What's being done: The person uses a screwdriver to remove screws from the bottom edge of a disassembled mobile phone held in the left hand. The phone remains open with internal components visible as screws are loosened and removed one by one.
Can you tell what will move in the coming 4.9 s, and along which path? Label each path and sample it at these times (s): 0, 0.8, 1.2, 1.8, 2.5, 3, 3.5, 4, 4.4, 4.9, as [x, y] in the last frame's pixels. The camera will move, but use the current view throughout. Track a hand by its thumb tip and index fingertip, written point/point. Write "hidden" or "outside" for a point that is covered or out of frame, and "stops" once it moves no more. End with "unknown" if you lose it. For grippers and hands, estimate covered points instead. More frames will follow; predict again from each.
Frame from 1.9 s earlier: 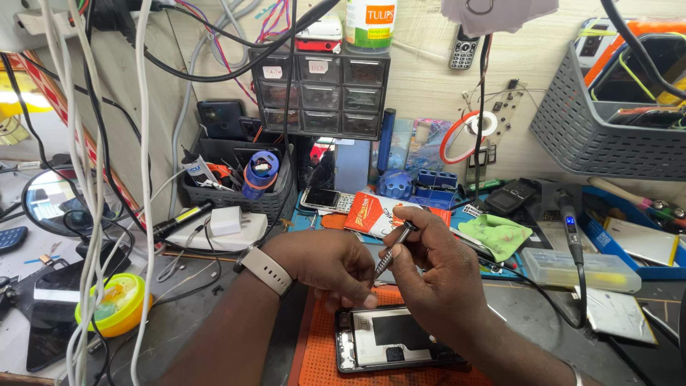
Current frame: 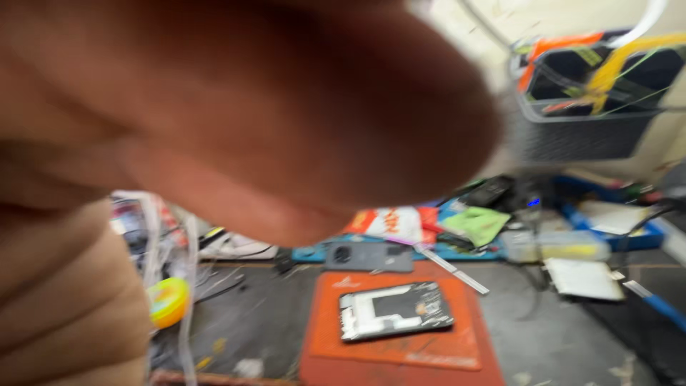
opened smartphone without back cover: [394, 311] [396, 330] [363, 237] [341, 228] [335, 226] [336, 226] [338, 229] stops
silver precision screwdriver: hidden [433, 223] [484, 196] [415, 243] [404, 262] [401, 264] [401, 272] [394, 277] [398, 274] [400, 278]
left hand: [268, 77]/[237, 36] [384, 373]/[380, 306] [375, 226]/[384, 230] [328, 177]/[359, 190] [305, 173]/[350, 185] [306, 175]/[350, 187] [314, 177]/[349, 195] stops
right hand: [649, 128]/[617, 118] [434, 201]/[423, 224] [485, 193]/[491, 181] [413, 252]/[422, 238] [398, 271]/[403, 258] [398, 273]/[402, 263] [392, 276]/[392, 266] [396, 287]/[391, 276] [398, 284]/[395, 270] [403, 285]/[399, 273]

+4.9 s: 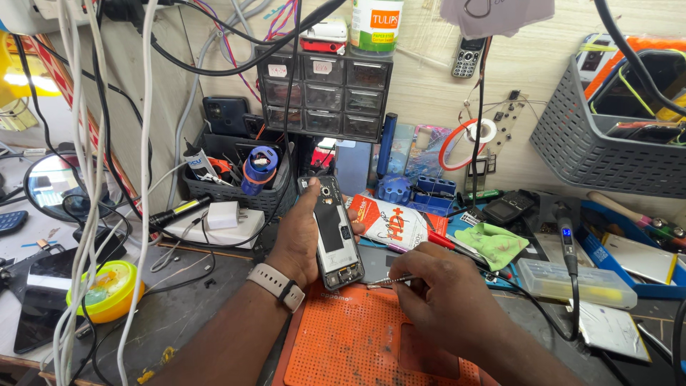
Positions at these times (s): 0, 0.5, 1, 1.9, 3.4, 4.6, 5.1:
silver precision screwdriver: [394, 281] [402, 274] [389, 277] [375, 281] [380, 284] [389, 278] [401, 323]
right hand: [397, 288]/[393, 276] [397, 281]/[397, 269] [386, 285]/[388, 270] [379, 290]/[381, 289] [389, 287]/[388, 281] [388, 286]/[390, 272] [401, 347]/[377, 317]

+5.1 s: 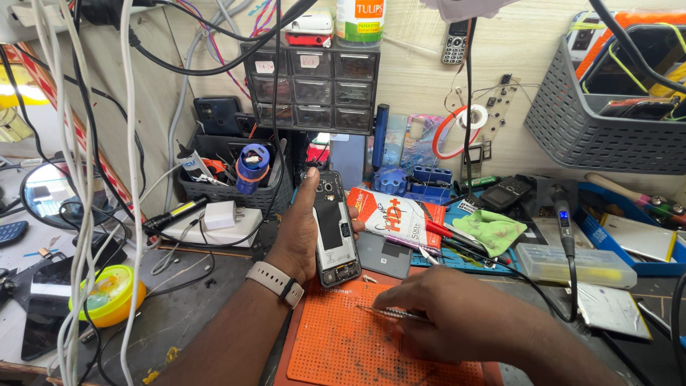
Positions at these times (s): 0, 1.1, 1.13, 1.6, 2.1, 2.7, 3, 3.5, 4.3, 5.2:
silver precision screwdriver: [399, 314] [401, 275] [401, 276] [398, 274] [398, 277] [387, 275] [382, 273] [393, 278] [404, 289] [382, 290]
right hand: [399, 338]/[375, 309] [387, 287]/[388, 269] [385, 288]/[387, 270] [393, 284]/[387, 266] [391, 288]/[384, 268] [385, 277]/[390, 276] [380, 277]/[392, 276] [386, 282]/[387, 280] [400, 297]/[383, 285] [374, 298]/[358, 281]

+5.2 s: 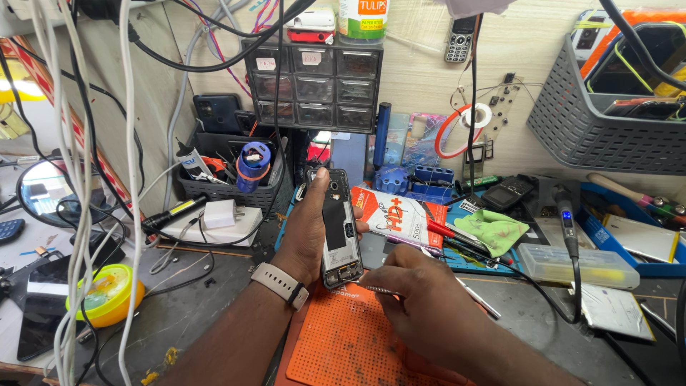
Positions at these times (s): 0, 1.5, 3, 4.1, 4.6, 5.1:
silver precision screwdriver: [386, 292] [382, 290] [397, 273] [400, 273] [405, 272] [408, 254]
right hand: [378, 299]/[362, 282] [369, 302]/[364, 278] [383, 280]/[388, 259] [389, 274]/[382, 256] [392, 282]/[389, 274] [397, 276]/[396, 249]

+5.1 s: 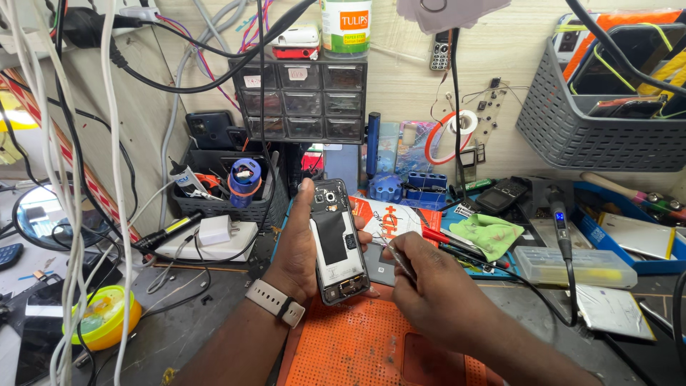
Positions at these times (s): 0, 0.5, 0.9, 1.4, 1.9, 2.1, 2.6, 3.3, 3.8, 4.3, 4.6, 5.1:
opened smartphone without back cover: [337, 240] [345, 247] [348, 248] [350, 248] [351, 250] [352, 250] [352, 249] [343, 243] [336, 238] [338, 240] [338, 237] [332, 234]
silver precision screwdriver: [402, 263] [378, 289] [376, 290] [371, 289] [369, 301] [366, 303] [360, 293] [401, 267] [367, 294] [364, 292] [370, 287] [369, 282]
left hand: [303, 181]/[349, 204] [310, 183]/[359, 208] [317, 185]/[366, 211] [321, 187]/[371, 213] [324, 189]/[370, 213] [326, 190]/[371, 215] [330, 191]/[370, 212] [309, 181]/[359, 204] [297, 184]/[350, 201] [295, 189]/[344, 203] [294, 190]/[344, 204] [284, 184]/[337, 198]
right hand: [391, 285]/[389, 259] [359, 317]/[367, 288] [360, 316]/[364, 290] [363, 307]/[367, 288] [356, 320]/[359, 296] [356, 320]/[359, 297] [356, 317]/[352, 294] [397, 280]/[394, 267] [358, 301]/[355, 272] [365, 302]/[358, 256] [365, 296]/[363, 255] [373, 296]/[367, 280]

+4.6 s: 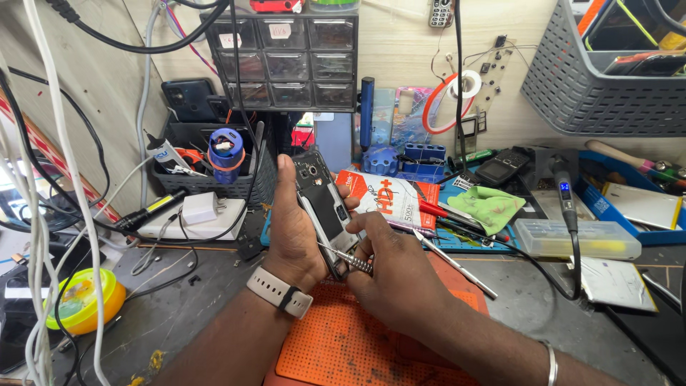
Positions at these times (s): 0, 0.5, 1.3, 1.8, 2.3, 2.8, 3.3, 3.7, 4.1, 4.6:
opened smartphone without back cover: [324, 211] [317, 208] [321, 206] [324, 211] [325, 210] [317, 207] [325, 209] [325, 212] [326, 212] [306, 204]
silver precision screwdriver: [359, 264] [358, 259] [377, 245] [373, 242] [365, 240] [376, 233] [367, 231] [365, 235] [364, 235] [379, 229]
left hand: [274, 160]/[330, 176] [262, 154]/[323, 169] [256, 152]/[332, 161] [274, 164]/[335, 166] [279, 169]/[332, 167] [257, 165]/[322, 163] [276, 170]/[333, 163] [279, 170]/[332, 164] [277, 168]/[333, 172] [236, 158]/[309, 156]
right hand: [354, 274]/[352, 231] [362, 274]/[356, 256] [369, 256]/[369, 231] [361, 251]/[370, 221] [362, 249]/[366, 211] [362, 236]/[374, 200] [358, 240]/[373, 195] [356, 240]/[369, 197] [354, 237]/[363, 198] [365, 234]/[366, 202]

